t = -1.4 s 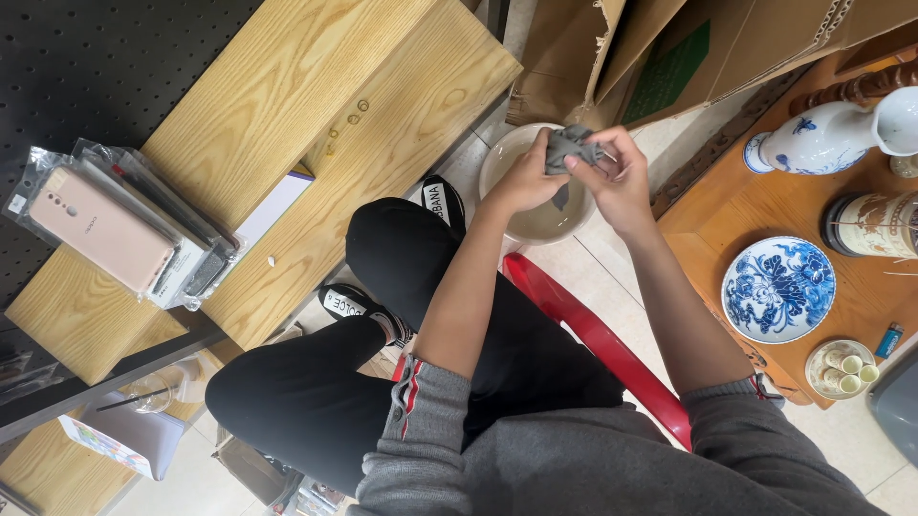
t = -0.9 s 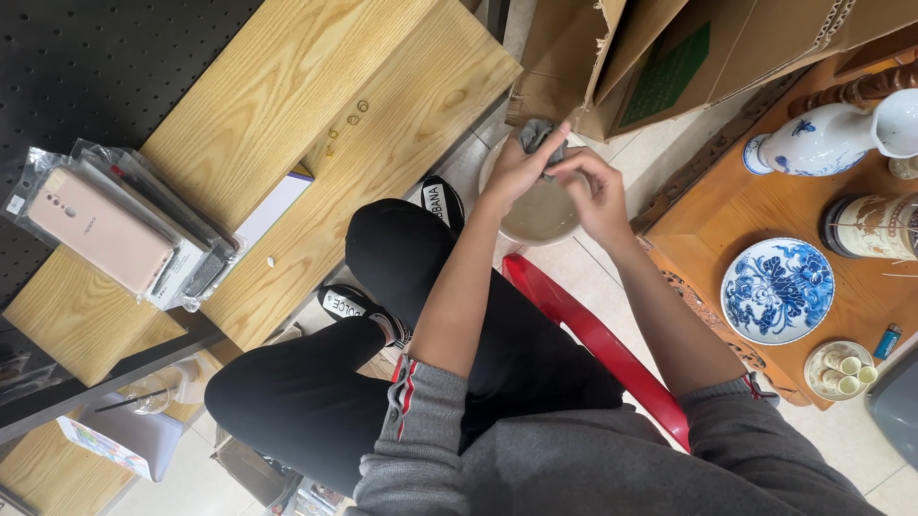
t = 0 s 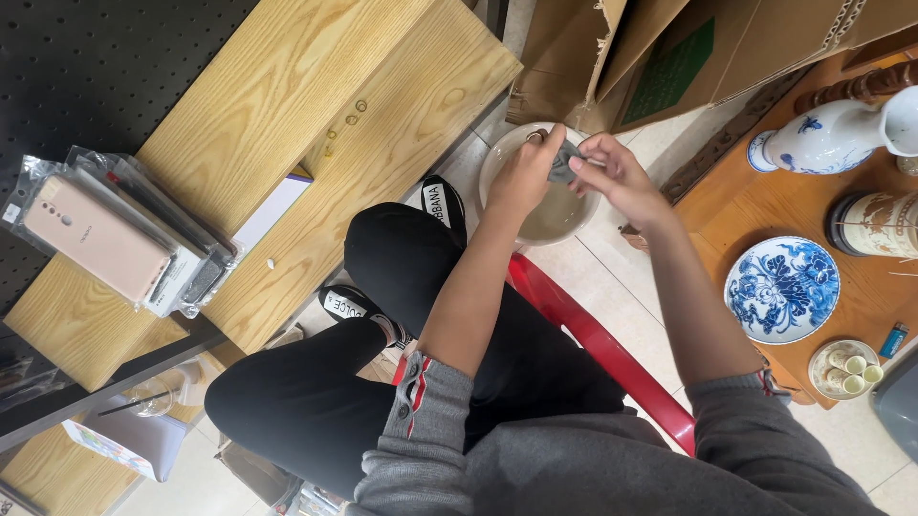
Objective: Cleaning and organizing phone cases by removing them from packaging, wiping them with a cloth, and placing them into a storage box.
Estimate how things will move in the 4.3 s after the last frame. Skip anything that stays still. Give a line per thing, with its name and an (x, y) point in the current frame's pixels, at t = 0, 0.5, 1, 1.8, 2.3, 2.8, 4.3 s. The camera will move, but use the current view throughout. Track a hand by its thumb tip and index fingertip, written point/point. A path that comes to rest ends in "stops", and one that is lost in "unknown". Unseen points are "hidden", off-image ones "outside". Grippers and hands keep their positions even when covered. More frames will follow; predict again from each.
gray cleaning cloth: (565, 162) (593, 177) (566, 170) (561, 187) (563, 178) (589, 187) (564, 178)
left hand: (541, 172)/(560, 142) (595, 177)/(592, 155) (546, 169)/(551, 181) (547, 187)/(551, 191) (548, 181)/(548, 176) (561, 168)/(569, 174) (546, 184)/(548, 183)
right hand: (574, 162)/(576, 155) (577, 202)/(564, 180) (550, 193)/(551, 161) (567, 178)/(556, 158) (570, 192)/(555, 146) (563, 208)/(561, 195) (562, 175)/(558, 156)

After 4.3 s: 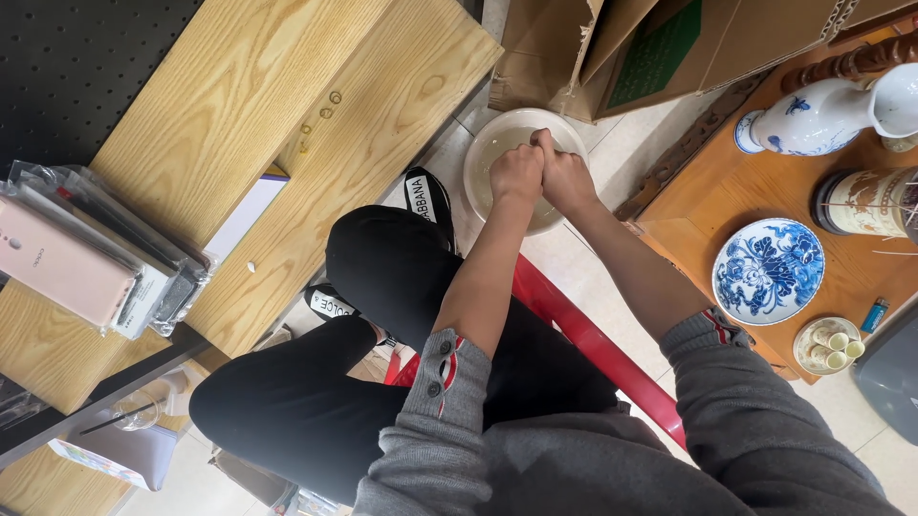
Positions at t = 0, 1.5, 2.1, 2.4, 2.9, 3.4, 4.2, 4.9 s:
gray cleaning cloth: (544, 168) (542, 167) (542, 169) (543, 171) (542, 169) (565, 147) (548, 142) (539, 154)
left hand: (526, 175)/(528, 174) (526, 174)/(525, 171) (525, 174)/(524, 173) (526, 177)/(527, 171) (502, 182)/(503, 144) (342, 260)/(313, 226) (235, 277)/(214, 259) (217, 284)/(209, 268)
right hand: (541, 165)/(537, 145) (540, 167)/(536, 147) (538, 168)/(535, 148) (540, 178)/(533, 150) (515, 182)/(515, 154) (551, 150)/(567, 159) (529, 147)/(546, 146) (527, 155)/(536, 172)

